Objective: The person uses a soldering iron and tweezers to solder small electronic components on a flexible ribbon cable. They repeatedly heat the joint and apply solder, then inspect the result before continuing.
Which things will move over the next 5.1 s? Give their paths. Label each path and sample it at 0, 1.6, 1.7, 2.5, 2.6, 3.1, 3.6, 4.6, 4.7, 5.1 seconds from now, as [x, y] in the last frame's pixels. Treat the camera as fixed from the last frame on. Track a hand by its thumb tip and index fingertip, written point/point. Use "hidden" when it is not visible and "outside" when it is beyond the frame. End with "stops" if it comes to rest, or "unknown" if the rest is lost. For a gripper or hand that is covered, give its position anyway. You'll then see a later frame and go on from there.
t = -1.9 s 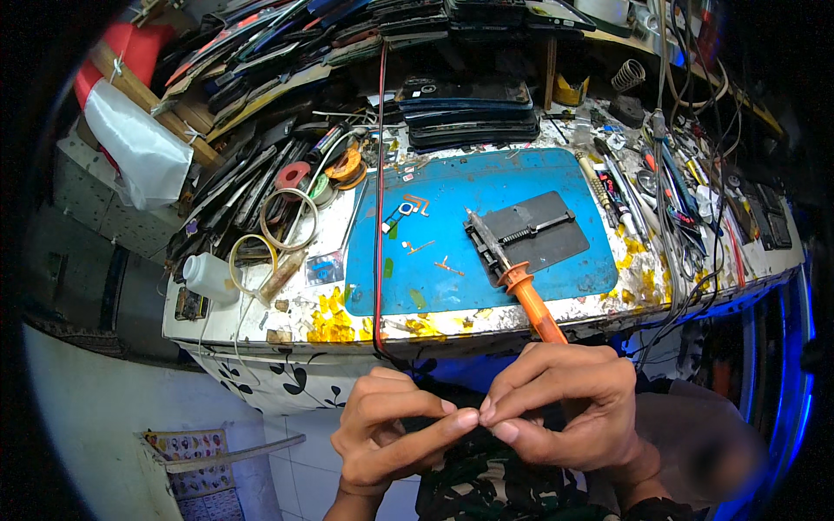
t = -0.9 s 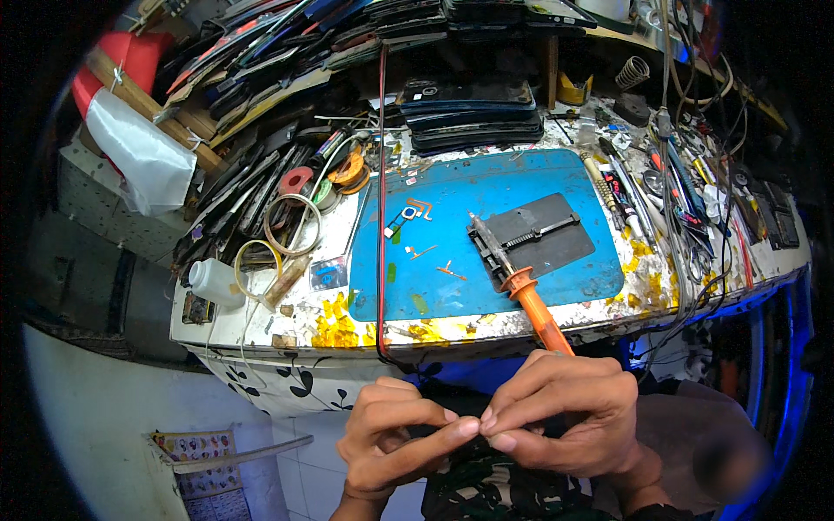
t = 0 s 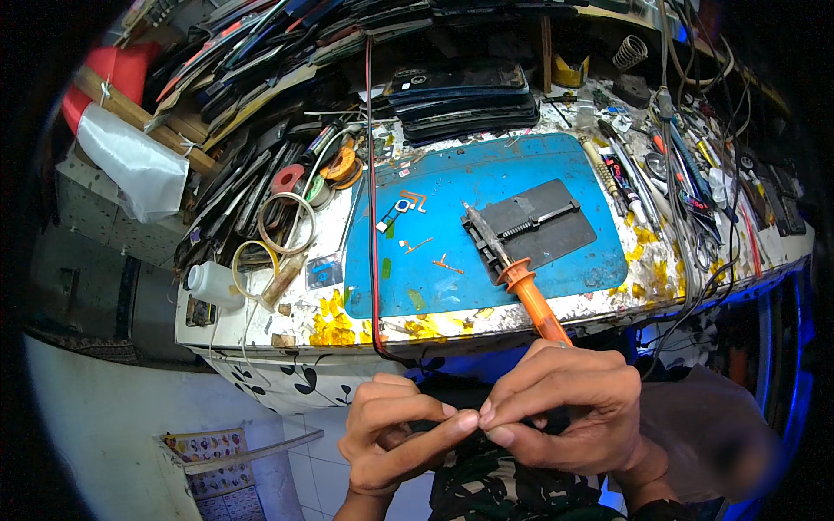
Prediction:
thin gold flex cable strip: hidden hidden hidden [509, 427] [511, 427] [511, 421] [412, 331] [482, 242] stops
metal tweezers: hidden hidden hidden hidden hidden hidden hidden hidden [698, 209] [648, 170]
left hand: [473, 424]/[476, 415] [415, 422]/[405, 398] [424, 414]/[407, 393] [479, 428]/[495, 413] [488, 433]/[499, 423] [510, 433]/[498, 422] [435, 329]/[443, 317] [460, 284]/[463, 247] stops
right hand: [493, 435]/[489, 417] [468, 451]/[472, 441] [468, 463]/[471, 451] [515, 449]/[532, 424] [519, 438]/[533, 416] [534, 431]/[542, 410] [668, 243]/[668, 226] [691, 224]/[680, 187] [705, 217]/[701, 187] [644, 170]/[651, 157]

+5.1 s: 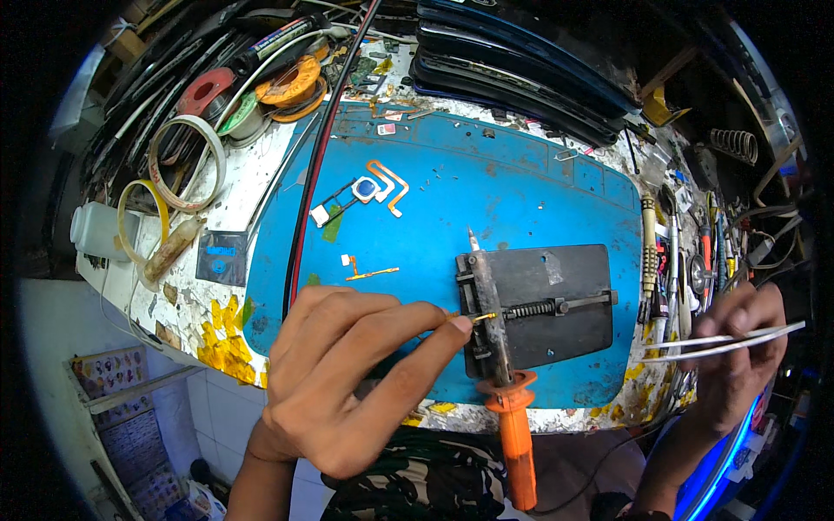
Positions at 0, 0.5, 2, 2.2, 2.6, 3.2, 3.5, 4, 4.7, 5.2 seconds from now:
metal tweezers: [723, 343] [622, 304] [609, 307] stops
left hand: [430, 363]/[450, 320] [436, 356]/[459, 330] [431, 363]/[470, 332] stops
right hand: [727, 356]/[729, 318] [602, 343]/[614, 295] [578, 348]/[602, 303] [576, 347]/[600, 301] [578, 352]/[599, 302] stops

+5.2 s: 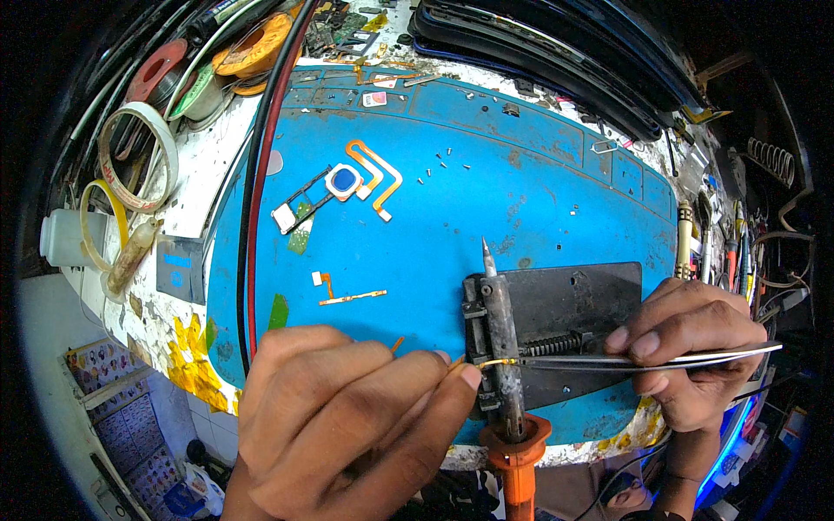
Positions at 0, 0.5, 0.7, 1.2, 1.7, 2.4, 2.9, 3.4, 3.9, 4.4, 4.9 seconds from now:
thin gold flex cable strip: [490, 363] [490, 364] [490, 363] [490, 363] [343, 295] [310, 264] stops
orange flex cable with white connector: [349, 297] [349, 297] [349, 297] [349, 297] [349, 297] [349, 297] [349, 297] [381, 295] [392, 311] [405, 331] [421, 353]
metal tweezers: [648, 361] [648, 362] [647, 362] [649, 363] [668, 347] [669, 339] [672, 338] [672, 338] [677, 338] [686, 340] [690, 338]
tiny gold electronic component: hidden hidden hidden hidden [547, 347] [554, 338] [553, 337] [553, 338] [554, 337] [561, 341] [561, 337]
left hand: [422, 403]/[477, 381] [429, 405]/[474, 380] [426, 406]/[472, 381] [426, 411]/[473, 378] [310, 338]/[309, 310] [296, 322]/[280, 279] [325, 318]/[312, 280] [348, 313]/[347, 282] [363, 328]/[357, 312] [371, 365]/[382, 312] [390, 393]/[392, 351]
right hand: [603, 413]/[635, 353] [601, 414]/[633, 354] [601, 415]/[633, 355] [602, 416]/[634, 355] [652, 386]/[674, 331] [671, 363]/[676, 318] [668, 365]/[674, 320] [667, 362]/[675, 321] [674, 378]/[682, 316] [687, 379]/[688, 316] [687, 373]/[687, 311]

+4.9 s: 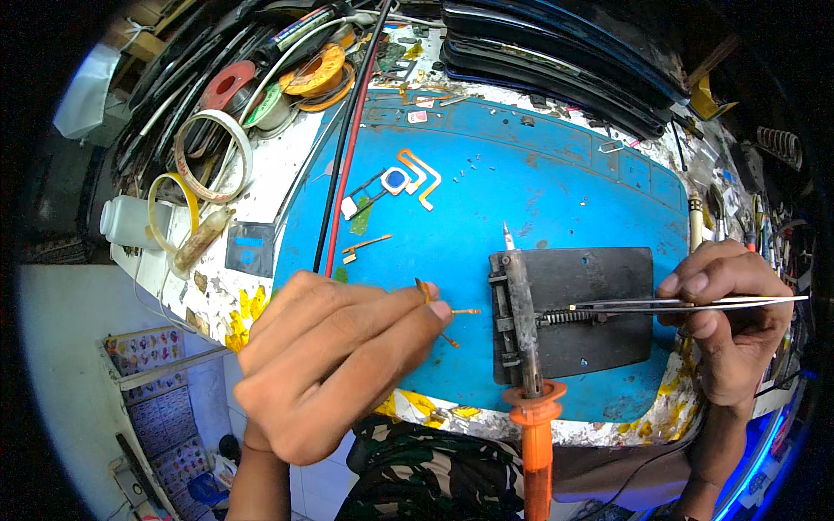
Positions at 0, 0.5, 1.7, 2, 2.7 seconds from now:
orange flex cable with white connector: [452, 310] [513, 326] [512, 325] [513, 325] [494, 345]
metal tweezers: [689, 305] [685, 309] [653, 326] [652, 327] [658, 314]
left hand: [426, 349]/[429, 308] [477, 346]/[494, 327] [467, 367]/[502, 332] [467, 364]/[503, 329] [456, 371]/[471, 347]
right hand: [686, 334]/[688, 283] [678, 348]/[685, 295] [611, 374]/[645, 323] [612, 369]/[645, 321] [620, 334]/[639, 308]

